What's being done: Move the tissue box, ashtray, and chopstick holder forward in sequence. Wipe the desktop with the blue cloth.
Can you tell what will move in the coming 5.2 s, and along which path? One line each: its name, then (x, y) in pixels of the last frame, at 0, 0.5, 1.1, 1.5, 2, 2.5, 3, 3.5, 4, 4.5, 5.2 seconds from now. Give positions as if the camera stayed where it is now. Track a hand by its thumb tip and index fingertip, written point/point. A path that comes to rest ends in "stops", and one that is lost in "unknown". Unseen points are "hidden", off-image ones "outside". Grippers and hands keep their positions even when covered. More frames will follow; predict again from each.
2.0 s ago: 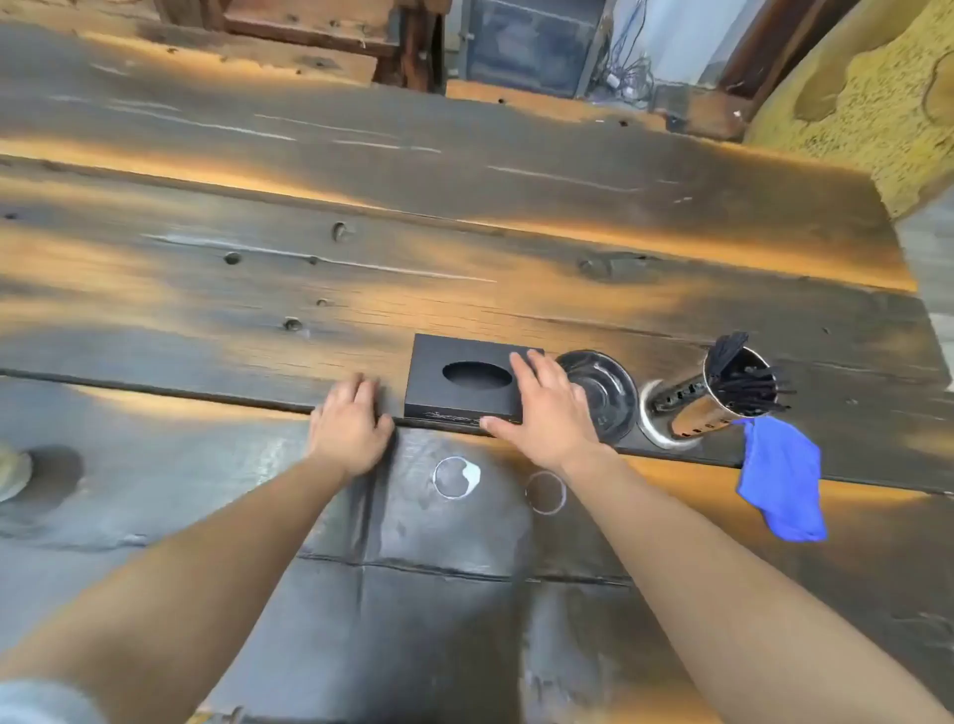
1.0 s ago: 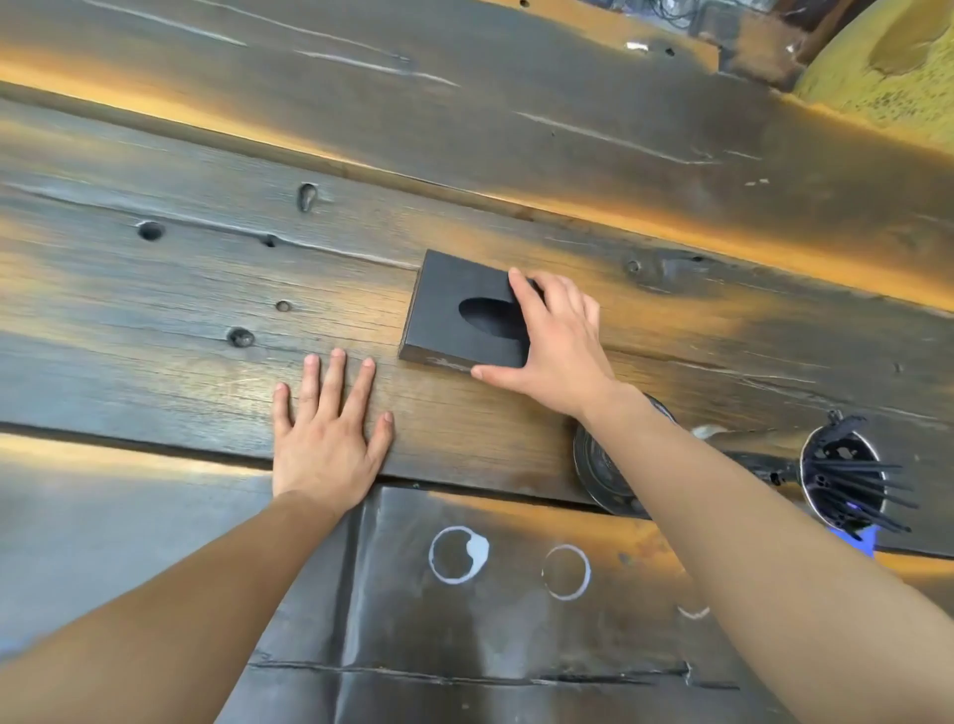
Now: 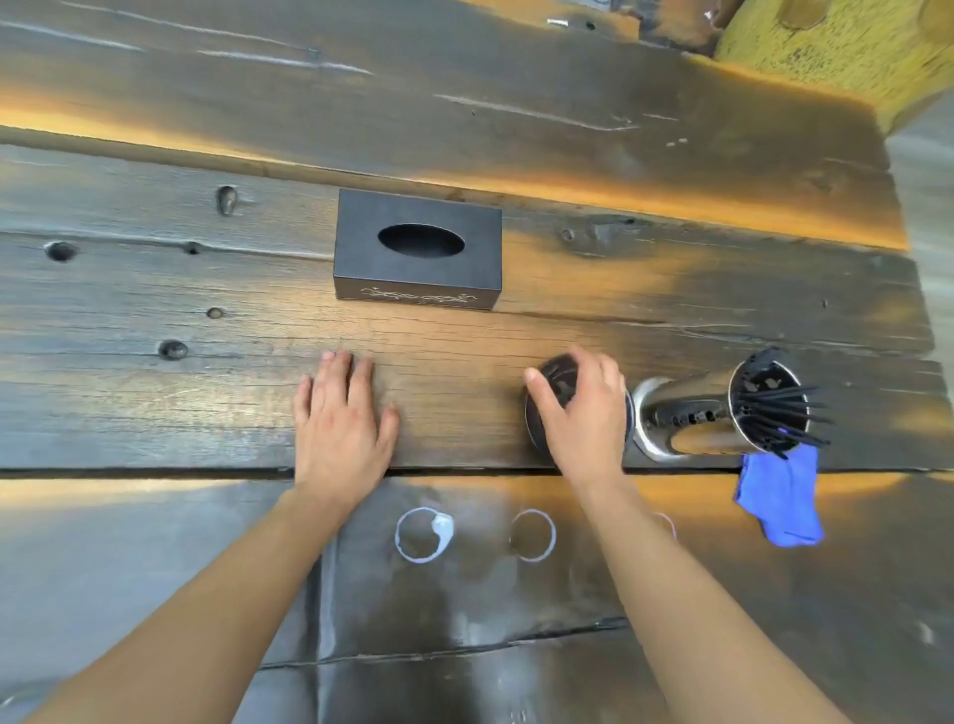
round black ashtray: (566, 406) (578, 412) (568, 318) (557, 275) stops
steel chopstick holder with black chopsticks: (723, 412) (723, 412) (723, 412) (723, 412) (723, 412) (728, 412) (714, 298) (693, 255) (679, 260) stops
blue cleaning cloth: (781, 494) (781, 494) (781, 494) (781, 494) (781, 494) (781, 494) (781, 494) (781, 494) (781, 494) (795, 481) (630, 513)
left hand: (387, 406)/(361, 366) (485, 386)/(463, 342) (484, 388)/(461, 340) (485, 387)/(462, 340) (482, 385)/(459, 343) (591, 398)/(537, 347) (587, 399)/(536, 349) (585, 398)/(534, 348) (582, 398)/(533, 348) (584, 398)/(533, 350) (381, 470)/(360, 441)
right hand: (533, 372)/(572, 352) (608, 459)/(629, 438) (598, 362)/(614, 341) (586, 319)/(604, 302) (602, 395)/(621, 395) (662, 426)/(707, 421) (665, 323)/(714, 316) (653, 280)/(715, 264) (726, 394)/(767, 373) (757, 468)/(763, 443) (623, 499)/(610, 475)

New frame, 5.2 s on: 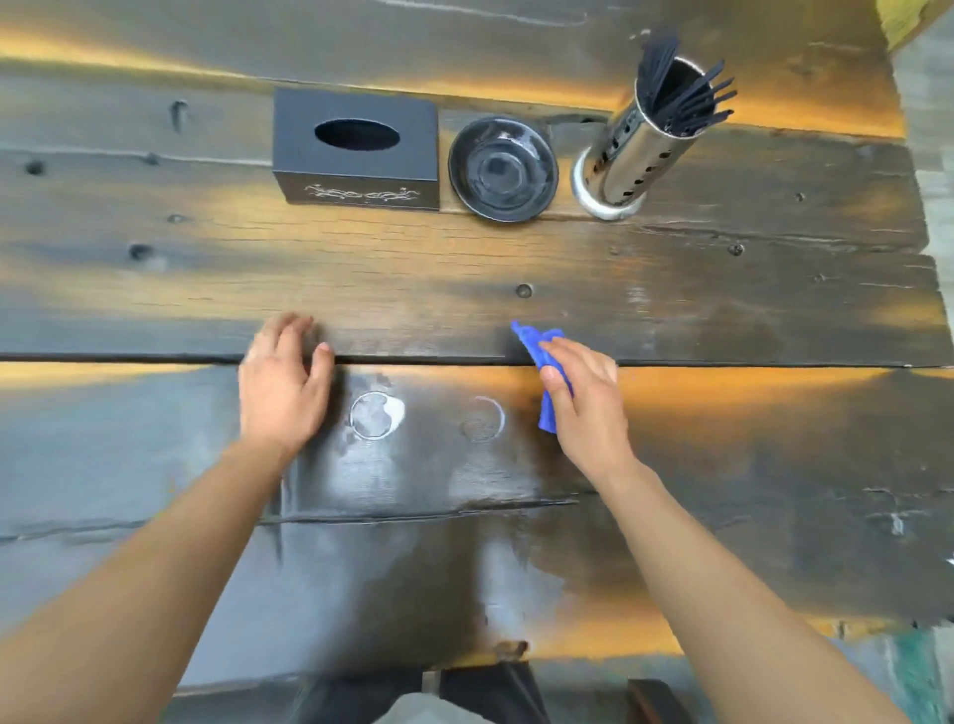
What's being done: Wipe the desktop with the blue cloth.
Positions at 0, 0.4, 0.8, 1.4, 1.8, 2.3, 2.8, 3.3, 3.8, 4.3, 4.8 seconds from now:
blue cleaning cloth: (552, 376) (400, 313) (364, 341) (348, 514) (365, 649) (474, 495) (474, 353) (453, 477) (465, 637) (633, 453) (627, 379)
left hand: (321, 349)/(308, 330) (264, 417)/(239, 372) (260, 416)/(240, 372) (256, 416)/(242, 371) (305, 496)/(296, 447) (366, 480)/(338, 431) (366, 479)/(338, 431) (367, 476)/(335, 431) (392, 486)/(370, 439) (464, 486)/(436, 437) (464, 484)/(434, 436)
right hand: (553, 371)/(544, 353) (386, 335)/(381, 303) (358, 354)/(344, 326) (343, 544)/(323, 504) (356, 678)/(339, 653) (483, 479)/(472, 457) (458, 366)/(448, 335) (444, 511)/(427, 474) (458, 670)/(440, 648) (641, 446)/(627, 425) (601, 387)/(592, 356)

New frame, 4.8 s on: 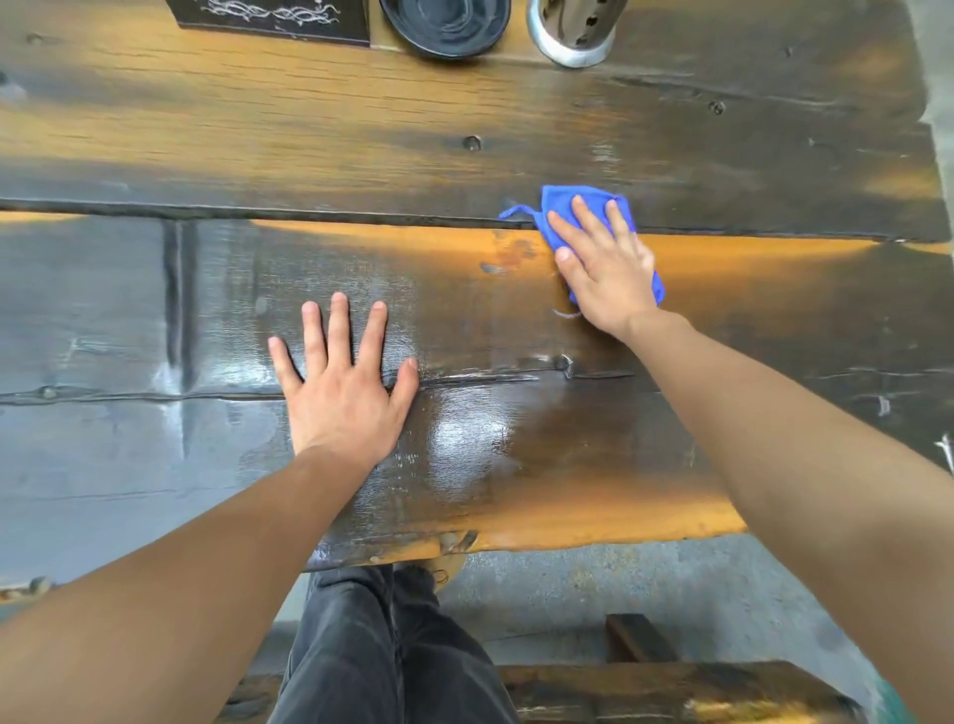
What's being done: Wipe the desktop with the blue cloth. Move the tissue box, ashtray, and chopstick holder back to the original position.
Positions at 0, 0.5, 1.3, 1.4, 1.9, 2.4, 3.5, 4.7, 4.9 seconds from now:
black tissue box: (271, 18) (271, 18) (271, 18) (271, 18) (271, 18) (271, 18) (271, 35) (318, 143) (311, 130)
blue cleaning cloth: (593, 239) (531, 375) (695, 392) (698, 393) (688, 405) stops
left hand: (404, 357)/(369, 305) (403, 358)/(368, 305) (404, 357)/(369, 305) (404, 358)/(369, 306) (384, 363)/(378, 313) (236, 197)/(188, 152) (223, 181)/(172, 120) (197, 171)/(171, 122) (175, 175)/(155, 149)
right hand: (563, 249)/(554, 219) (504, 408)/(493, 368) (693, 396)/(689, 372) (681, 390)/(689, 361) (638, 362)/(653, 335) (367, 91)/(396, 54) (239, 64)/outside (291, 187)/(306, 63) (279, 171)/(304, 42)

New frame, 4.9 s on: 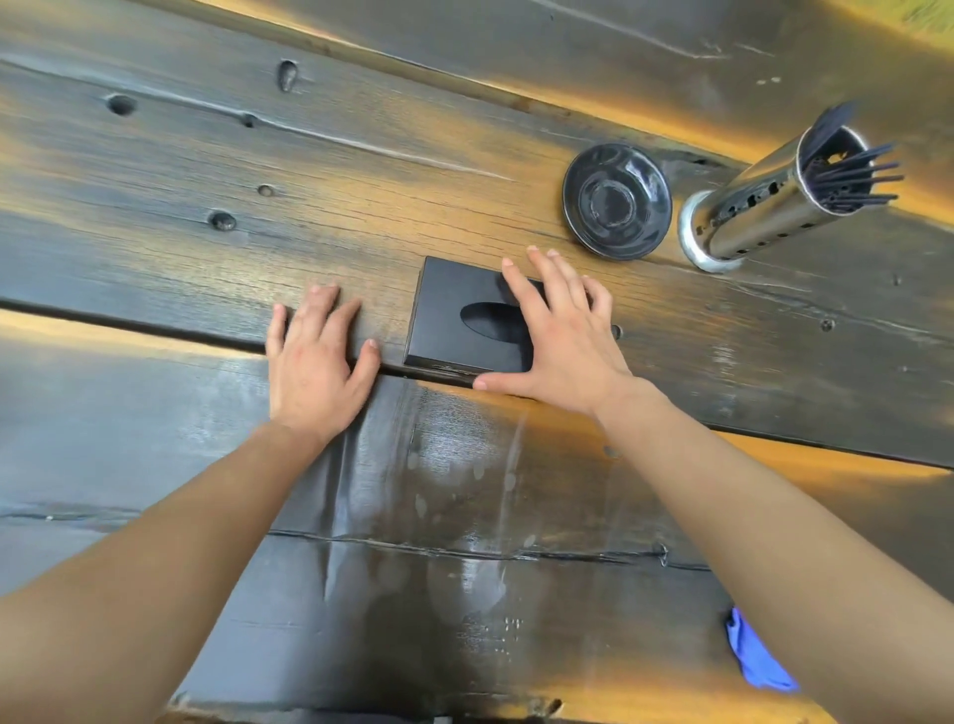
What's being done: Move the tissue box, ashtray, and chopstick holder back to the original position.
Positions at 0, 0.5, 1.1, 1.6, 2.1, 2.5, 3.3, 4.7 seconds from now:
round black ashtray: (616, 202) (616, 202) (611, 202) (638, 279) (626, 343) (614, 349) stops
steel chopstick holder with black chopsticks: (778, 197) (778, 197) (778, 197) (778, 197) (778, 197) (778, 197) (775, 190) (771, 355)
left hand: (368, 340)/(348, 303) (527, 431)/(450, 406) (526, 421)/(447, 408) stops
right hand: (475, 377)/(514, 262) (652, 256)/(650, 267) (648, 253)/(652, 249) (686, 328)/(684, 329) (675, 378)/(682, 377) (666, 386)/(666, 378) (736, 228)/(800, 200) (752, 396)/(801, 381)

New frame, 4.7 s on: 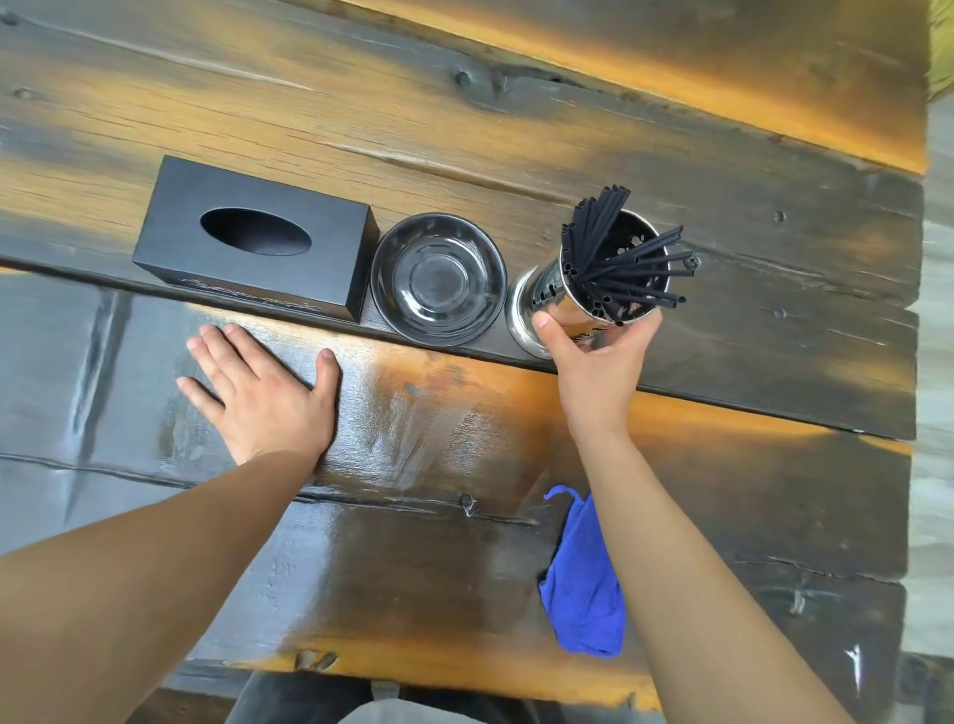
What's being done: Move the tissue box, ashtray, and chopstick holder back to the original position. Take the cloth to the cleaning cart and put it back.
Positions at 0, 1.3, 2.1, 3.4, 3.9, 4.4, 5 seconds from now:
steel chopstick holder with black chopsticks: (593, 284) (567, 290) (567, 290) hidden hidden hidden hidden
blue cleaning cloth: (584, 579) (579, 699) outside outside outside outside outside
left hand: (317, 351)/(219, 333) (307, 376)/(236, 336) outside outside outside outside outside
right hand: (544, 321)/(602, 304) (562, 600)/(568, 575) outside outside outside outside outside

